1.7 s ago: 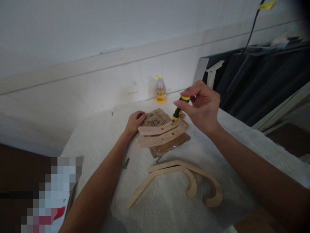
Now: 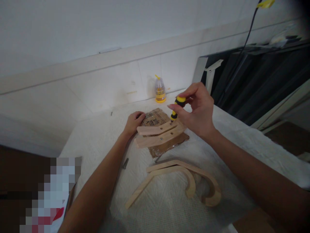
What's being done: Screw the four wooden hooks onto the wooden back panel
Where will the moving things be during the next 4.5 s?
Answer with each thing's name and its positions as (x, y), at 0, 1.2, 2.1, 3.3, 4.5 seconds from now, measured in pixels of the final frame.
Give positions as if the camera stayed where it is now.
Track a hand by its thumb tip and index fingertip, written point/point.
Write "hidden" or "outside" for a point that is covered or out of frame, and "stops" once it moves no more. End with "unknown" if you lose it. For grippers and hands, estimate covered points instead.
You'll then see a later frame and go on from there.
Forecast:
yellow and black screwdriver: (177, 109) (197, 104) (193, 93) (160, 101) (168, 105)
brown wooden back panel with hooks attached: (162, 133) (158, 133) (158, 134) (172, 130) (169, 130)
left hand: (145, 114)/(146, 116) (157, 127)/(151, 121) (142, 118)/(140, 112) (152, 125)/(149, 119) (153, 126)/(148, 120)
right hand: (168, 106)/(178, 100) (201, 95)/(198, 99) (202, 87)/(203, 88) (156, 95)/(165, 93) (158, 95)/(166, 100)

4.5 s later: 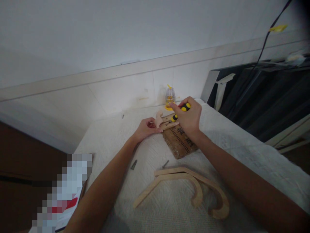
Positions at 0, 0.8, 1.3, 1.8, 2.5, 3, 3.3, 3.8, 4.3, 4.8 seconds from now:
yellow and black screwdriver: (179, 113) (203, 124) (200, 129) (205, 139) (207, 138) (210, 137) stops
brown wooden back panel with hooks attached: (178, 137) (170, 134) (170, 134) (170, 134) (170, 134) (170, 134) (172, 136) (179, 137) (176, 137) (172, 130)
light wooden hook: (172, 176) (172, 176) (172, 176) (172, 176) (170, 160) (182, 157) (199, 118) (199, 120) (194, 122) (189, 122)
small metal screw: (166, 164) (165, 159) (156, 150) (146, 141) stops
left hand: (162, 132)/(158, 125) (164, 162)/(160, 164) (151, 165)/(154, 170) (165, 181)/(158, 171) (152, 159)/(156, 162) (165, 155)/(173, 151) (164, 153)/(166, 140) (170, 165)/(178, 156) (153, 113)/(151, 114) (153, 116)/(146, 125)
right hand: (170, 103)/(178, 108) (201, 110)/(205, 115) (193, 115)/(197, 119) (192, 127)/(194, 128) (180, 133)/(176, 134) (175, 164)/(168, 155) (191, 117)/(193, 118) (195, 113)/(193, 119) (191, 113)/(192, 114) (192, 111)/(191, 119)

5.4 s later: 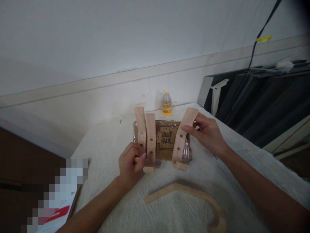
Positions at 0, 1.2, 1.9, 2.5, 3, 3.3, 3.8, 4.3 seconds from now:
light wooden hook: (182, 138) (172, 148) (165, 144) stops
left hand: (144, 151)/(141, 160) (158, 176)/(161, 174) (161, 175)/(165, 168) (161, 176)/(165, 167) stops
right hand: (182, 126)/(182, 124) (169, 136)/(170, 134) (160, 131)/(164, 130) (160, 133)/(164, 130) (160, 133)/(164, 130) (159, 134)/(164, 131) (159, 136)/(164, 131) (159, 137)/(164, 131)

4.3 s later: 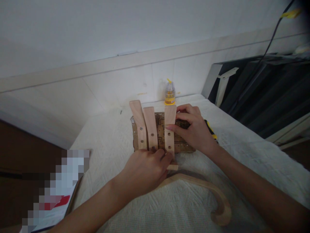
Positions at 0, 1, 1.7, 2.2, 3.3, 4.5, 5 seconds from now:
light wooden hook: (170, 137) (174, 136) (172, 139) (167, 138) (165, 136) (162, 129) (161, 127)
left hand: (164, 168)/(168, 159) (166, 164)/(169, 157) (162, 165)/(163, 164) (166, 168)/(165, 161) (165, 166)/(164, 158) (165, 153)/(161, 147) (164, 155)/(161, 148)
right hand: (163, 127)/(168, 121) (170, 125)/(171, 120) (167, 129)/(170, 125) (161, 127)/(165, 123) (160, 126)/(165, 121) unknown

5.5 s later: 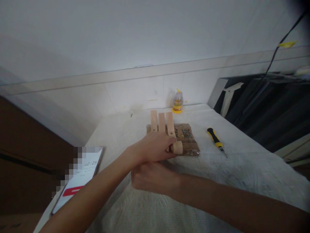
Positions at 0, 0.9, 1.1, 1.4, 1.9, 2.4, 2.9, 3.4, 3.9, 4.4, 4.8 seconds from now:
brown wooden back panel with hooks attached: (173, 138) (169, 136) (169, 136) (169, 136) (168, 135) (168, 134) (168, 134) (168, 134) (168, 134) (173, 138) (173, 138)
small metal screw: (160, 146) (176, 131) (175, 133) (175, 133) (175, 132) (174, 133) (173, 133) (172, 133) stops
left hand: (175, 154)/(171, 148) (173, 158)/(175, 152) (170, 159)/(175, 153) (171, 159)/(176, 153) (170, 159)/(175, 150) (171, 158)/(175, 153) (172, 158)/(175, 153) (172, 155)/(170, 150) stops
right hand: (137, 175)/(138, 182) (178, 131)/(177, 134) (178, 132)/(177, 137) (179, 132)/(175, 136) (179, 131)/(176, 137) (179, 132)/(174, 136) (177, 136)/(171, 138) (174, 133)/(171, 138) (173, 131)/(172, 138) (167, 183)/(162, 192) (122, 183)/(121, 179)

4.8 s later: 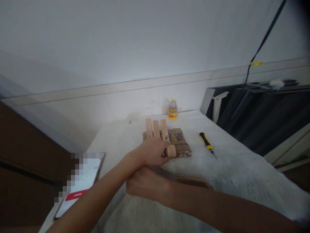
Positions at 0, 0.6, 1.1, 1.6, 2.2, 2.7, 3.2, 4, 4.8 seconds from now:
yellow and black screwdriver: (207, 144) (207, 144) (207, 144) (207, 144) (207, 144) (207, 144) (207, 144) (207, 144) (213, 132)
brown wooden back panel with hooks attached: (168, 142) (169, 142) (164, 143) (164, 140) (163, 140) (164, 140) (162, 141) (169, 145) (172, 161)
light wooden hook: (166, 137) (167, 139) (167, 139) (167, 139) (167, 139) (167, 139) (167, 139) (167, 139) (169, 151)
small metal screw: (166, 137) (166, 137) (166, 137) (166, 137) (166, 137) (166, 137) (166, 137) (166, 137) (168, 151)
small metal screw: hidden (183, 130) (174, 140) (171, 145) (169, 145) (168, 146) (167, 146) (167, 149) (158, 154)
left hand: (168, 156)/(165, 154) (160, 157)/(157, 140) (155, 155)/(154, 148) (155, 154)/(156, 153) (153, 154)/(155, 152) (154, 153)/(156, 151) (155, 156)/(154, 152) (153, 154)/(151, 145) (146, 145)/(144, 138)
right hand: (122, 186)/(121, 182) (185, 129)/(183, 128) (176, 140)/(174, 139) (175, 143)/(174, 145) (173, 144)/(169, 147) (170, 150)/(167, 151) (168, 148)/(167, 151) (180, 128)/(178, 133) (207, 131)/(209, 124)

